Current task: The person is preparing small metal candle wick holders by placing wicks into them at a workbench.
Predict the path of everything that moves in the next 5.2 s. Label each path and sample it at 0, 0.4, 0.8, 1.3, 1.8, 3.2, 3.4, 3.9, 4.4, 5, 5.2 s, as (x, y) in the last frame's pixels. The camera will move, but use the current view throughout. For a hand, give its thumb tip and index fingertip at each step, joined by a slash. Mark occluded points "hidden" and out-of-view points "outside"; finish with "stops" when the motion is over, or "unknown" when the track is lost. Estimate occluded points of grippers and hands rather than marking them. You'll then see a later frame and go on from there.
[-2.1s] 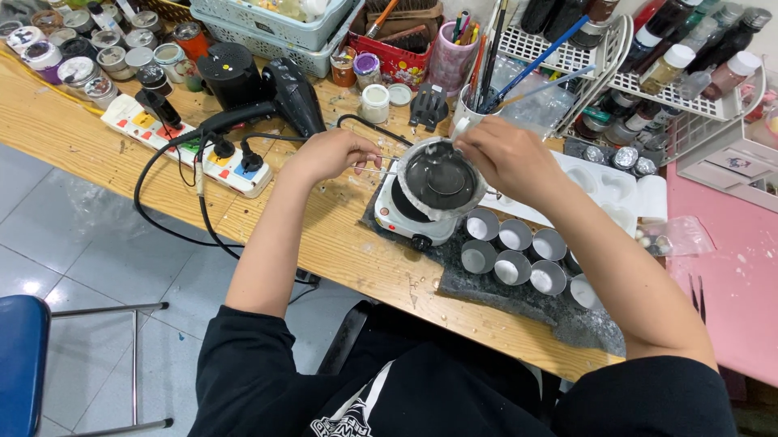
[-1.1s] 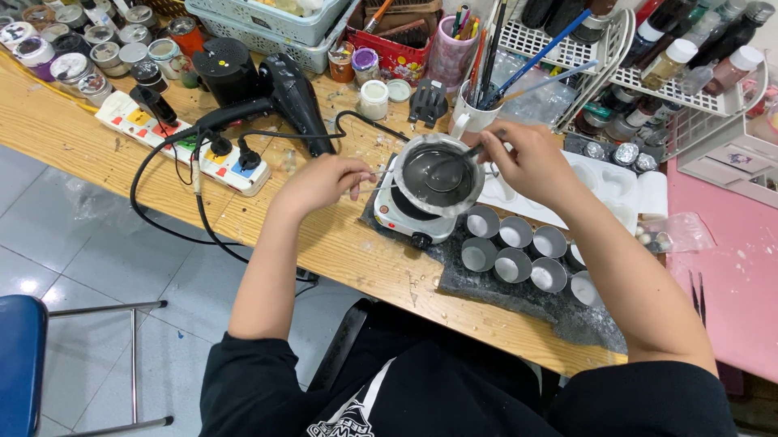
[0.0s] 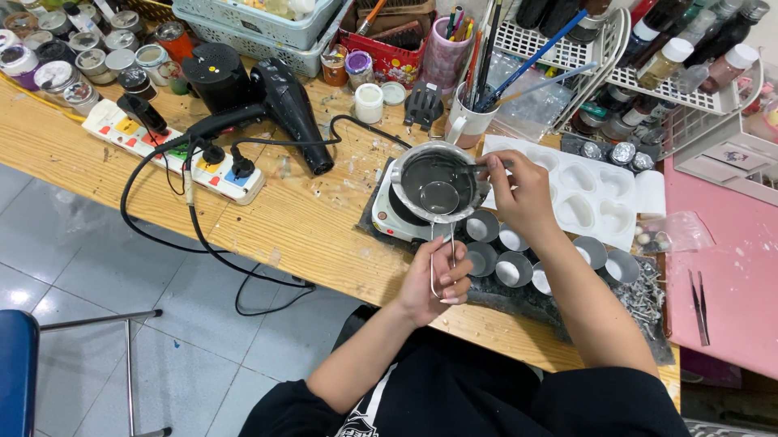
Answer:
metal spoon: (472, 169) (475, 165) (485, 159) (498, 148) (474, 163) (474, 174) (471, 182) (440, 194) (448, 177) (453, 208) (454, 212)
small metal tealight cup: (439, 197) (439, 197) (439, 197) (439, 197) (439, 197) (420, 196) (424, 195) (428, 194) (433, 192) (435, 202) (432, 202)
left hand: (444, 238)/(458, 259) (441, 235)/(453, 256) (432, 226)/(436, 245) (428, 240)/(431, 261) (435, 246)/(439, 263) stops
right hand: (490, 160)/(481, 162) (488, 149)/(484, 154) (508, 152)/(501, 156) (537, 157)/(527, 154) (502, 188)/(497, 174) (510, 169)/(499, 172) (508, 186)/(497, 185) (452, 202)/(453, 198) (458, 175)/(457, 174) (472, 247)/(469, 237) (472, 257)/(469, 247)

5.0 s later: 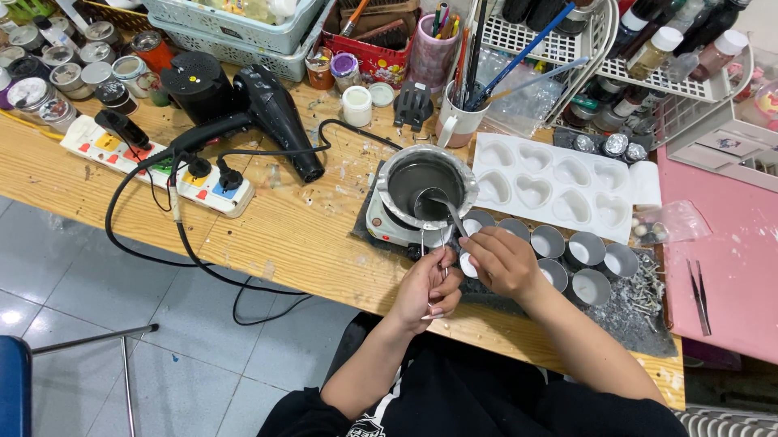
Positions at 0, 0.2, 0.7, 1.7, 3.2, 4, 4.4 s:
metal spoon: (450, 210) (450, 214) (461, 194) (468, 188) (467, 191) (470, 202) (489, 185)
small metal tealight cup: (430, 204) (428, 204) (416, 202) (417, 201) (429, 197) (424, 202) (421, 182)
right hand: (470, 248)/(467, 238) (471, 257)/(467, 248) (490, 217)/(487, 212) (504, 170)/(486, 180) (501, 182)/(486, 189) (510, 207)/(495, 208) (535, 204)/(520, 201)

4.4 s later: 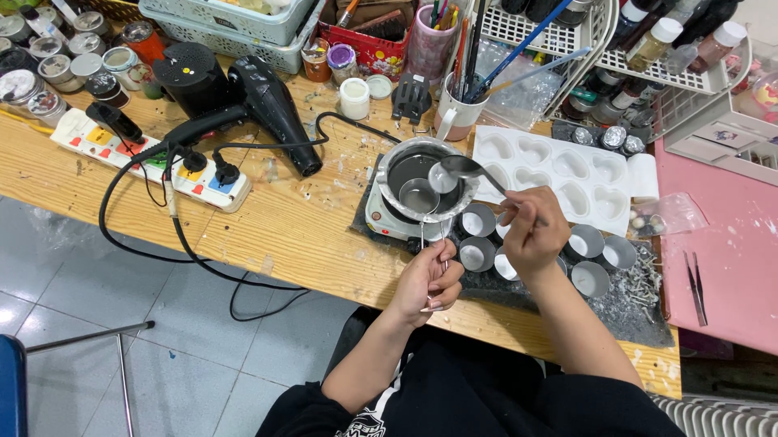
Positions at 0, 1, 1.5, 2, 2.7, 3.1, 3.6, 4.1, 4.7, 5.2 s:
metal tweezers: (695, 289) (695, 289) (695, 289) (716, 264) (700, 266) (533, 191) (449, 175) (465, 217) (476, 228) (477, 231)
small metal tealight cup: (418, 197) (418, 197) (418, 197) (418, 197) (418, 197) (418, 197) (418, 197) (430, 192) (437, 197) (437, 201)
right hand: (533, 196)/(519, 193) (509, 227)/(510, 215) (498, 210)/(491, 177) (703, 266)/(716, 260) (699, 280)/(707, 275) (560, 190)/(559, 188) (448, 180)/(445, 159) (481, 247)/(469, 233) (480, 258)/(482, 248) (484, 255)/(488, 249)

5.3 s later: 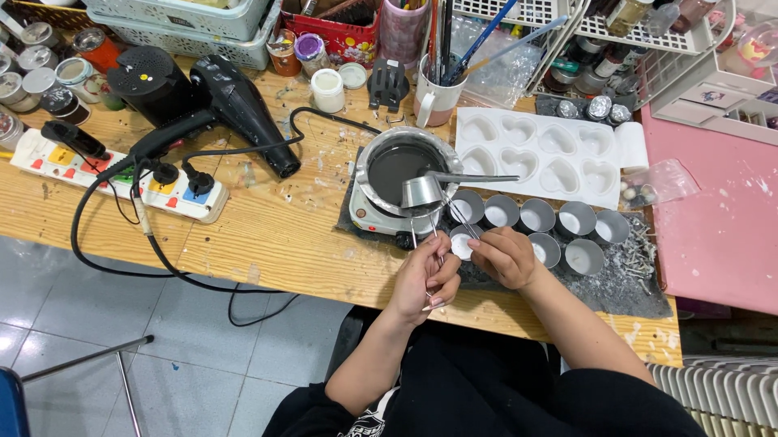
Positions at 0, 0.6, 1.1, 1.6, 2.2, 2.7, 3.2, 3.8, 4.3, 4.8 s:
steel melting pot with wire handle: (407, 171) (408, 172) (408, 173) (410, 170) (419, 164) (422, 163) (416, 165) (409, 172) stops
metal spoon: (467, 178) (467, 178) (467, 178) (467, 178) (467, 178) (467, 178) (467, 178) (467, 178) (467, 178) (451, 153)
metal tweezers: (463, 222) (464, 221) (480, 180) (595, 171) (727, 295) (669, 291) (695, 277) (461, 187) (467, 196) (481, 159)
small metal tealight cup: (422, 193) (423, 193) (419, 154) (517, 164) (639, 264) (620, 259) stops
small metal tealight cup: (583, 257) (583, 257) (583, 257) (583, 257) (583, 257) (583, 257) (596, 243) (404, 179) stops
right hand: (472, 244)/(475, 239) (477, 238)/(477, 236) (478, 176)/(472, 161) (592, 167)/(594, 150) (730, 287)/(740, 276) (677, 285)/(687, 279) (701, 271)/(709, 263) (446, 183)/(447, 163) (459, 206)/(463, 196) (463, 162)/(470, 154)

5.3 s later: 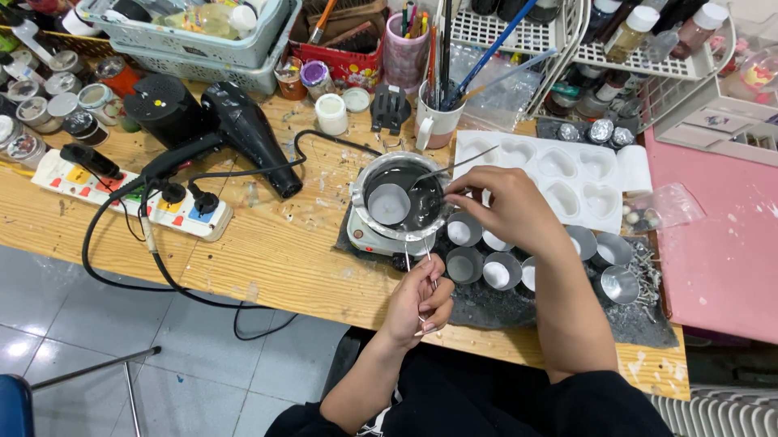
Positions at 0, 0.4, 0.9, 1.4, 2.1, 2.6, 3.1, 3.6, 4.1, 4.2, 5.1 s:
metal tweezers: (452, 195) (463, 187) (457, 190) (452, 202) (463, 199) (446, 202) (439, 203) (455, 205) (495, 215) (496, 214) (696, 275)
right hand: (452, 195)/(452, 187) (469, 192)/(469, 183) (464, 192)/(462, 185) (460, 198)/(460, 189) (483, 204)/(474, 193) (477, 216)/(463, 205) (477, 216)/(461, 204) (504, 207)/(489, 196) (539, 228)/(527, 219) (535, 231)/(525, 221) (698, 301)/(703, 301)

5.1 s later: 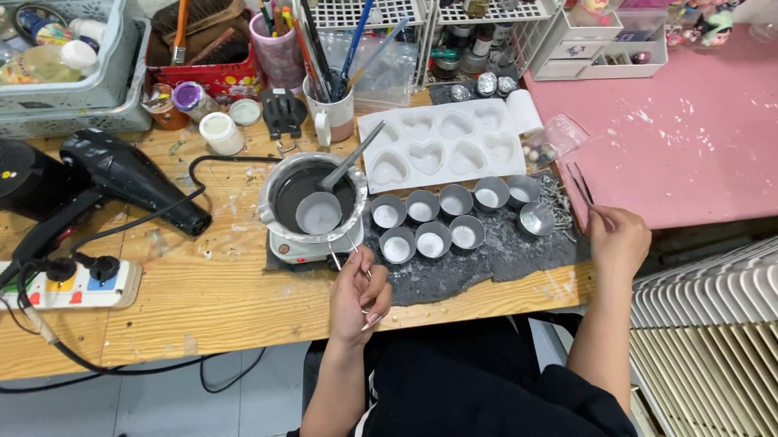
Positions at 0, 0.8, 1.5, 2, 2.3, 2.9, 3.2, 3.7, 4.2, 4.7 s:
metal spoon: (351, 159) (351, 159) (337, 166) (353, 177) (350, 188) (345, 203) (347, 201) (334, 222) (329, 230) (345, 208)
metal tweezers: (583, 191) (536, 207) stops
small metal tealight cup: (319, 214) (319, 214) (319, 214) (267, 207) (215, 228) stops
right hand: (595, 212)/(599, 210) (356, 149)/(349, 136) (338, 157)/(348, 155) (358, 140)/(364, 156) (355, 161)/(359, 172) (359, 186)/(366, 191) (360, 192)/(364, 197) (343, 220)/(350, 226) (335, 246)/(338, 241) (356, 211)/(361, 212)

